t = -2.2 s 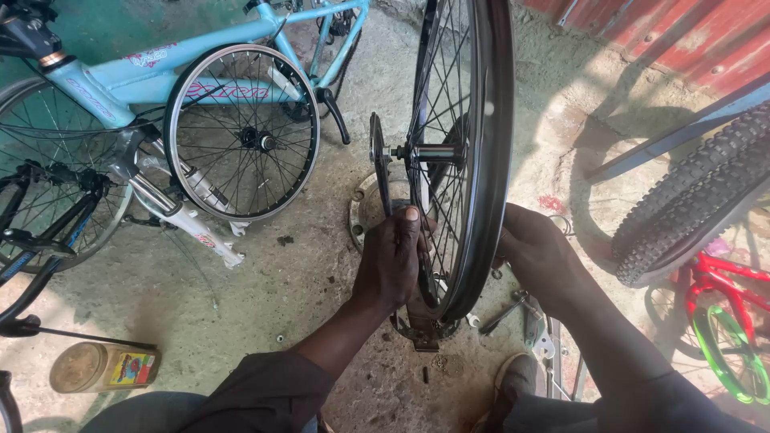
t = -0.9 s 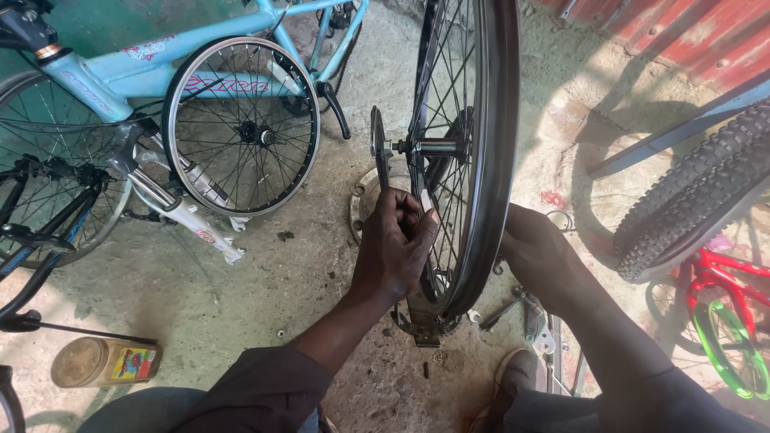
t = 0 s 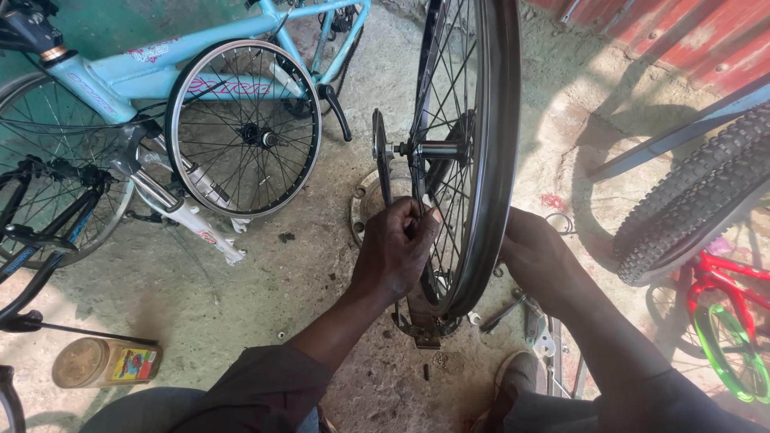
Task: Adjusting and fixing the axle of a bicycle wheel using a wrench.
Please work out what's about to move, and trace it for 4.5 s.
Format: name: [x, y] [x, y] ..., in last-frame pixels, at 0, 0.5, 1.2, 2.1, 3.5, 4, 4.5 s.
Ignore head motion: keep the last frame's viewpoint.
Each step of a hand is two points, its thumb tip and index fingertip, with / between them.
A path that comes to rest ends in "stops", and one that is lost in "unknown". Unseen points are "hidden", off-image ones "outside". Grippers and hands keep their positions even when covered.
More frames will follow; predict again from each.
left hand: [432, 212]/[428, 230] [412, 233]/[410, 211] [440, 200]/[432, 236] [410, 223]/[414, 218] [413, 230]/[412, 215] [441, 216]/[433, 247] [442, 222]/[432, 247]

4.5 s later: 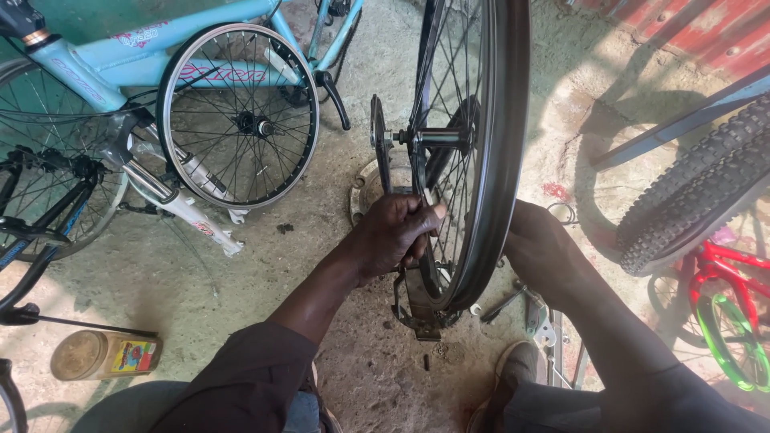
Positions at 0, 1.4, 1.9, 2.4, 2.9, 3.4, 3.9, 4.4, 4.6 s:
large black spoked bicycle wheel without tire: [467, 138] [467, 137] [471, 136] [469, 133] [472, 134] [489, 134] [500, 132] [492, 131] [502, 129]
left hand: [443, 212]/[433, 238] [420, 222]/[422, 214] [420, 222]/[423, 215] [429, 219]/[420, 233] [418, 219]/[419, 217] [431, 225]/[430, 227] [435, 222]/[427, 234] [432, 225]/[422, 236] [437, 226]/[428, 239]
right hand: [475, 217]/[472, 237] [472, 218]/[470, 240] [476, 219]/[472, 236] [487, 210]/[483, 221] [483, 230]/[480, 238] [476, 234]/[472, 240] [474, 231]/[470, 237] [467, 226]/[463, 230] [463, 224]/[459, 227]

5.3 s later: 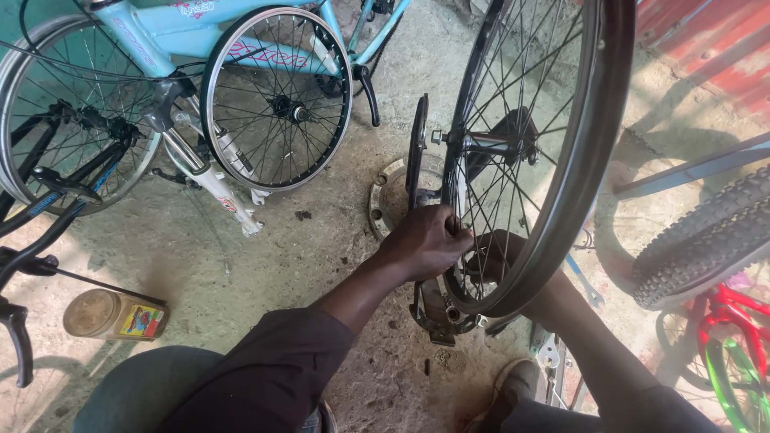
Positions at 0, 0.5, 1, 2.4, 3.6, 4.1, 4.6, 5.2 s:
large black spoked bicycle wheel without tire: [534, 146] [530, 146] [536, 148] [531, 148] [494, 146] [501, 147] [503, 148] [510, 148]
left hand: [462, 233]/[451, 242] [457, 236]/[445, 240] [464, 236]/[453, 243] [463, 228]/[449, 236] [455, 225]/[441, 238] [459, 229]/[444, 239] [452, 232]/[446, 234] [423, 161]/[445, 210]
right hand: [477, 236]/[472, 237] [475, 237]/[469, 237] [473, 236]/[467, 235] [476, 239]/[470, 235] [490, 252]/[484, 244] [515, 226]/[505, 212] [526, 218]/[515, 206] [550, 201]/[523, 204]

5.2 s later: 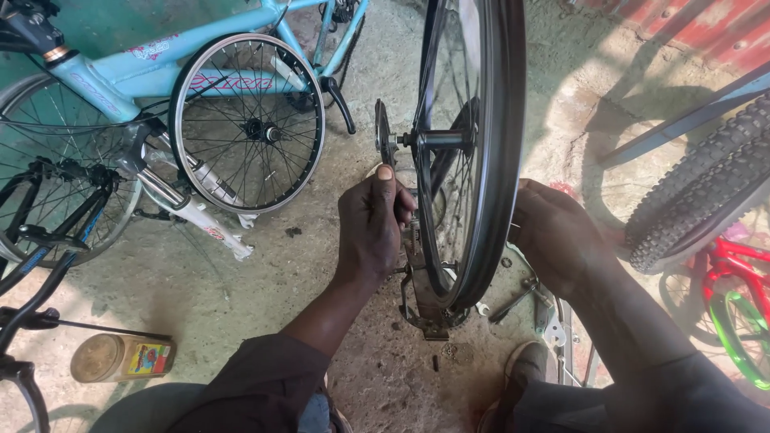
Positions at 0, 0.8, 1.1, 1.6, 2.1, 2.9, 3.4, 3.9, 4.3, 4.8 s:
left hand: [380, 168]/[412, 211] [391, 178]/[408, 183] [395, 183]/[410, 183] [404, 186]/[411, 175] [414, 193]/[410, 149] [418, 265]/[417, 267] [411, 221]/[417, 210] [381, 184]/[420, 214] [375, 171]/[402, 193] [392, 187]/[411, 205]
right hand: [514, 187]/[488, 194] [505, 185]/[483, 202] [504, 190]/[480, 202] [502, 193]/[479, 206] [497, 195]/[473, 210] [482, 273]/[486, 286] [484, 264]/[482, 276] [485, 255]/[480, 264] [484, 249]/[477, 256] [490, 253]/[488, 259]

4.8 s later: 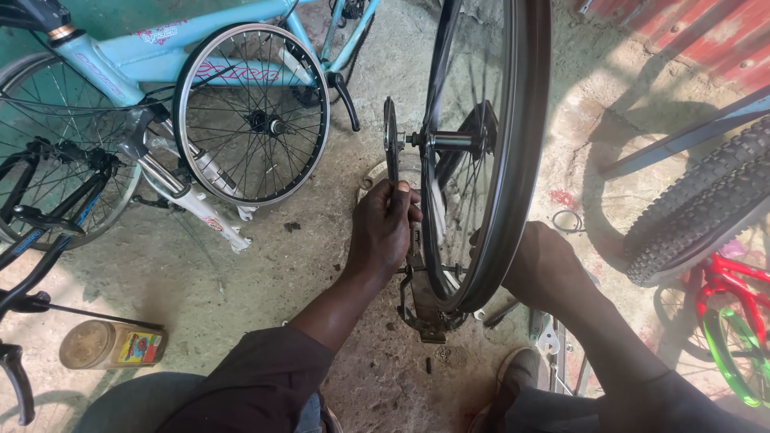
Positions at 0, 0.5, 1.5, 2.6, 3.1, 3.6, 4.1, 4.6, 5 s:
large black spoked bicycle wheel without tire: [482, 142] [479, 137] [468, 139] [499, 129] [469, 145] [469, 142] [479, 137] stops
left hand: [402, 183]/[419, 203] [401, 185]/[419, 202] [399, 187]/[405, 197] [408, 157]/[414, 153] [397, 174]/[415, 175] [336, 119]/[393, 149] [384, 170]/[399, 180] [384, 265]/[369, 261] [393, 232]/[390, 247]
right hand: [497, 253]/[494, 259] [502, 257]/[505, 267] [491, 327]/[501, 292] [477, 297]/[479, 284] [500, 288]/[494, 260] [506, 281]/[510, 261] [487, 321]/[500, 285] [487, 329]/[489, 298] [484, 326]/[499, 300]

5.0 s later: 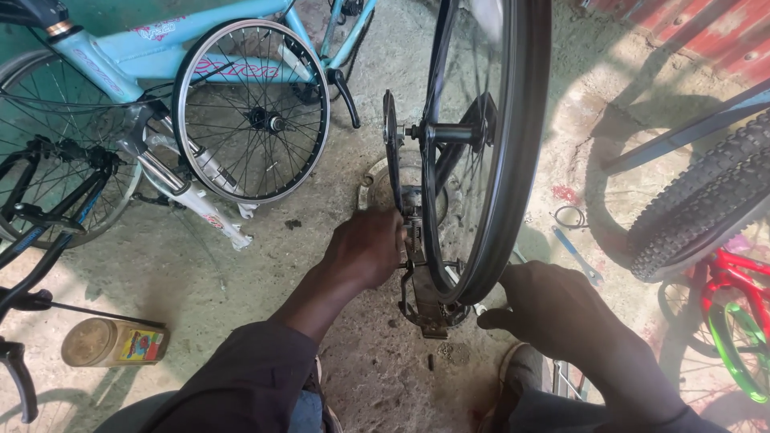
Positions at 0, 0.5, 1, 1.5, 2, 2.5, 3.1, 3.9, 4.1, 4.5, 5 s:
large black spoked bicycle wheel without tire: [484, 135] [486, 133] [482, 133] [482, 133] [481, 134] [484, 135] [485, 134] [474, 133] [476, 131] [464, 133] [472, 131]
left hand: [397, 229]/[394, 244] [383, 170]/[404, 195] [415, 171]/[418, 188] [411, 174]/[416, 192] [431, 185]/[412, 182] [427, 193]/[424, 189] [433, 183]/[429, 200] [427, 217]/[425, 209] [420, 239]/[429, 197] [511, 278]/[461, 175] [525, 272]/[493, 201]
right hand: [490, 323]/[505, 297] [492, 314]/[521, 293] [491, 316]/[501, 286] [482, 325]/[493, 301] [482, 318]/[493, 296] [484, 319]/[495, 297] [482, 316]/[492, 303] [480, 310]/[490, 281] [484, 304]/[490, 272] [496, 297]/[497, 277] [498, 298]/[507, 298]

